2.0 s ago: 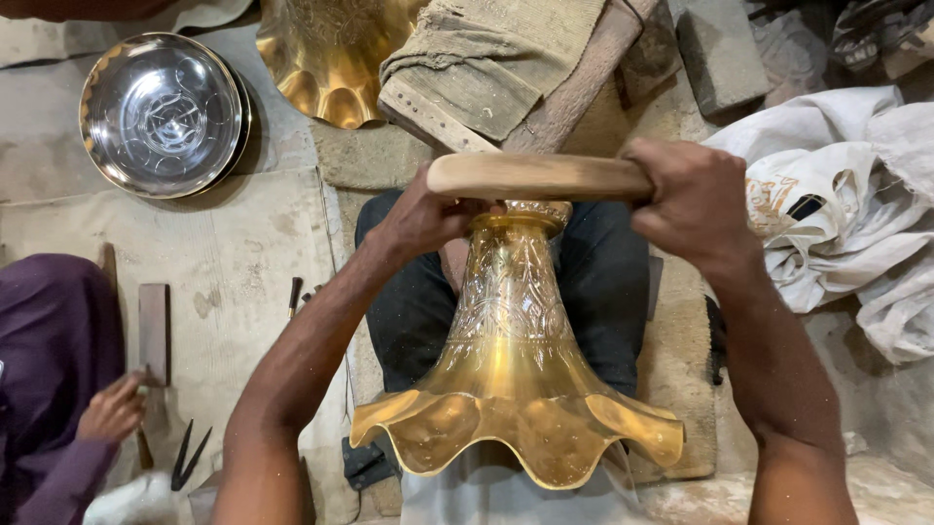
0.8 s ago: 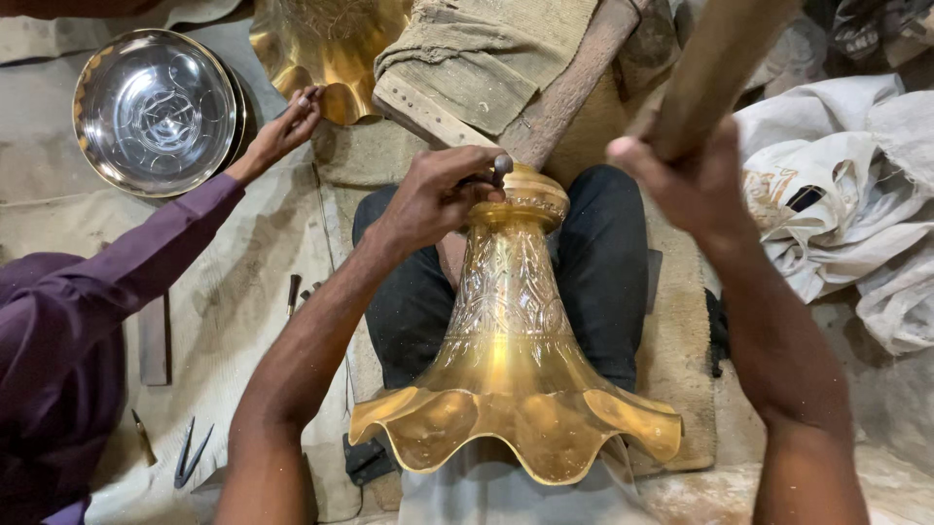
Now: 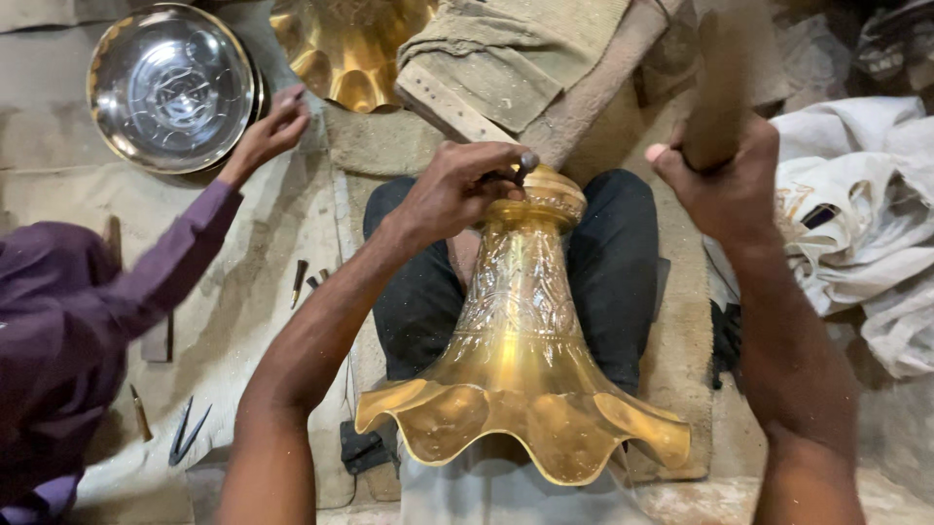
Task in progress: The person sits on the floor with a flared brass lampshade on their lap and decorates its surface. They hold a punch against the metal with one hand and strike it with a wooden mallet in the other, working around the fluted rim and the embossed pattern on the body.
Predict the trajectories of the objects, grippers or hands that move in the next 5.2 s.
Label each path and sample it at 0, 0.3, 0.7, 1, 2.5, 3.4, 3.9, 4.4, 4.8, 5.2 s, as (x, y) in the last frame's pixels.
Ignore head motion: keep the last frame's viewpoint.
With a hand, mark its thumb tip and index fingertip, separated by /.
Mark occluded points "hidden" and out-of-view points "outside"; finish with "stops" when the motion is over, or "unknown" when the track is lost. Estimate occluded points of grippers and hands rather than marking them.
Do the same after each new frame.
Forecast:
wooden mallet stick: (721, 85) (739, 73) (584, 145) (588, 143) (645, 206) (521, 188) (527, 188) (528, 186) (515, 159) (532, 186)
metal punch: (525, 165) (525, 166) (521, 173) (522, 172) (454, 182) hidden hidden hidden (492, 174) hidden
left hand: (518, 189)/(531, 167) (516, 185)/(532, 161) (511, 179)/(530, 161) (507, 181)/(532, 159) (471, 211)/(467, 179) (484, 192)/(498, 181) (484, 186)/(499, 180) (490, 180)/(500, 181) (486, 179)/(501, 167) (489, 180)/(499, 177)
right hand: (647, 149)/(657, 148) (651, 154)/(664, 155) (658, 163)/(657, 162) (658, 167)/(664, 155) (620, 279)/(634, 245) (588, 267)/(592, 193) (583, 264)/(595, 195) (585, 264)/(603, 197) stops

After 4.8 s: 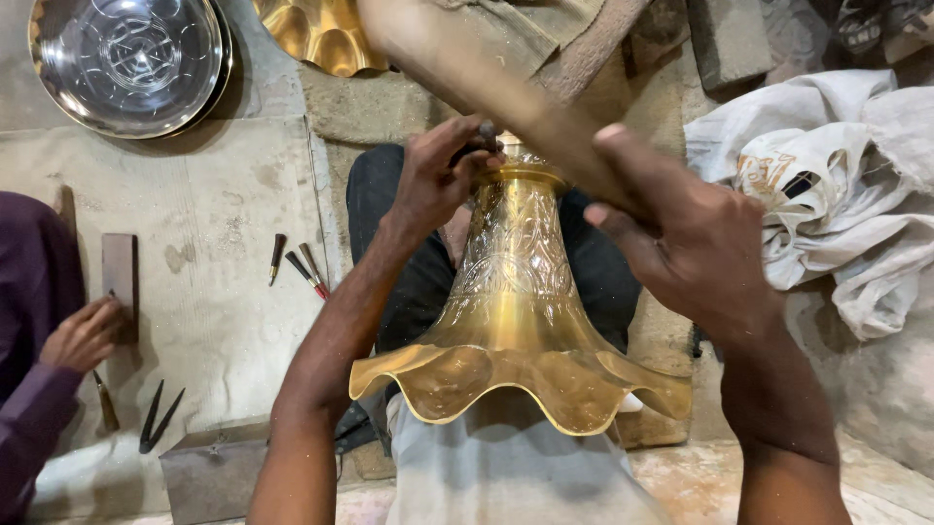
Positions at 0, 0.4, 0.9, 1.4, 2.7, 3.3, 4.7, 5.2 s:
wooden mallet stick: (518, 109) (536, 138) (528, 140) (516, 139) (507, 125) (516, 150) (784, 143) (673, 98)
left hand: (479, 140)/(496, 127) (483, 142)/(494, 138) (486, 148)/(491, 133) (482, 146)/(492, 134) (479, 155)/(492, 150) (478, 153)/(497, 150) (499, 150)/(505, 130) (497, 147)/(509, 125)
right hand: (591, 218)/(606, 145) (593, 213)/(612, 142) (586, 213)/(600, 146) (583, 221)/(595, 154) (585, 231)/(602, 171) (589, 234)/(610, 174) (666, 221)/(690, 212) (664, 163)/(698, 145)

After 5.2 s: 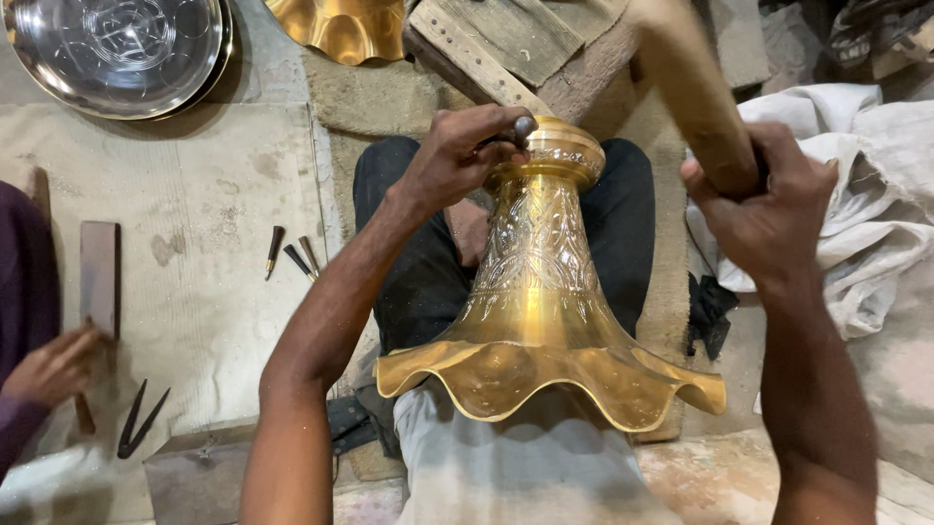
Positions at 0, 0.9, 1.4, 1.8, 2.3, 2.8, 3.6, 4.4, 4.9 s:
wooden mallet stick: (703, 99) (710, 60) (647, 90) (617, 109) (610, 94) (647, 78) (597, 106) (585, 101) (574, 106)
right hand: (691, 163)/(725, 146) (664, 96)/(684, 78) (648, 93)/(662, 77) (653, 97)/(669, 81) (658, 97)/(670, 76) (652, 90)/(667, 72) (646, 94)/(655, 69) (645, 101)/(658, 77) (637, 95)/(655, 62)

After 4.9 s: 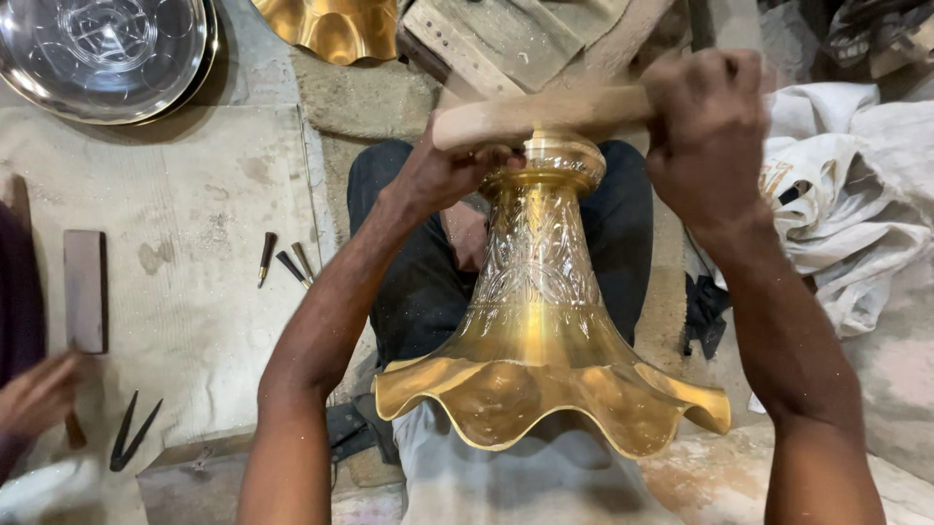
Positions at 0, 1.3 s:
wooden mallet stick: (576, 114) (560, 82)
left hand: (511, 145)/(524, 131) (497, 140)/(499, 120)
right hand: (641, 103)/(660, 71) (647, 86)/(639, 41)

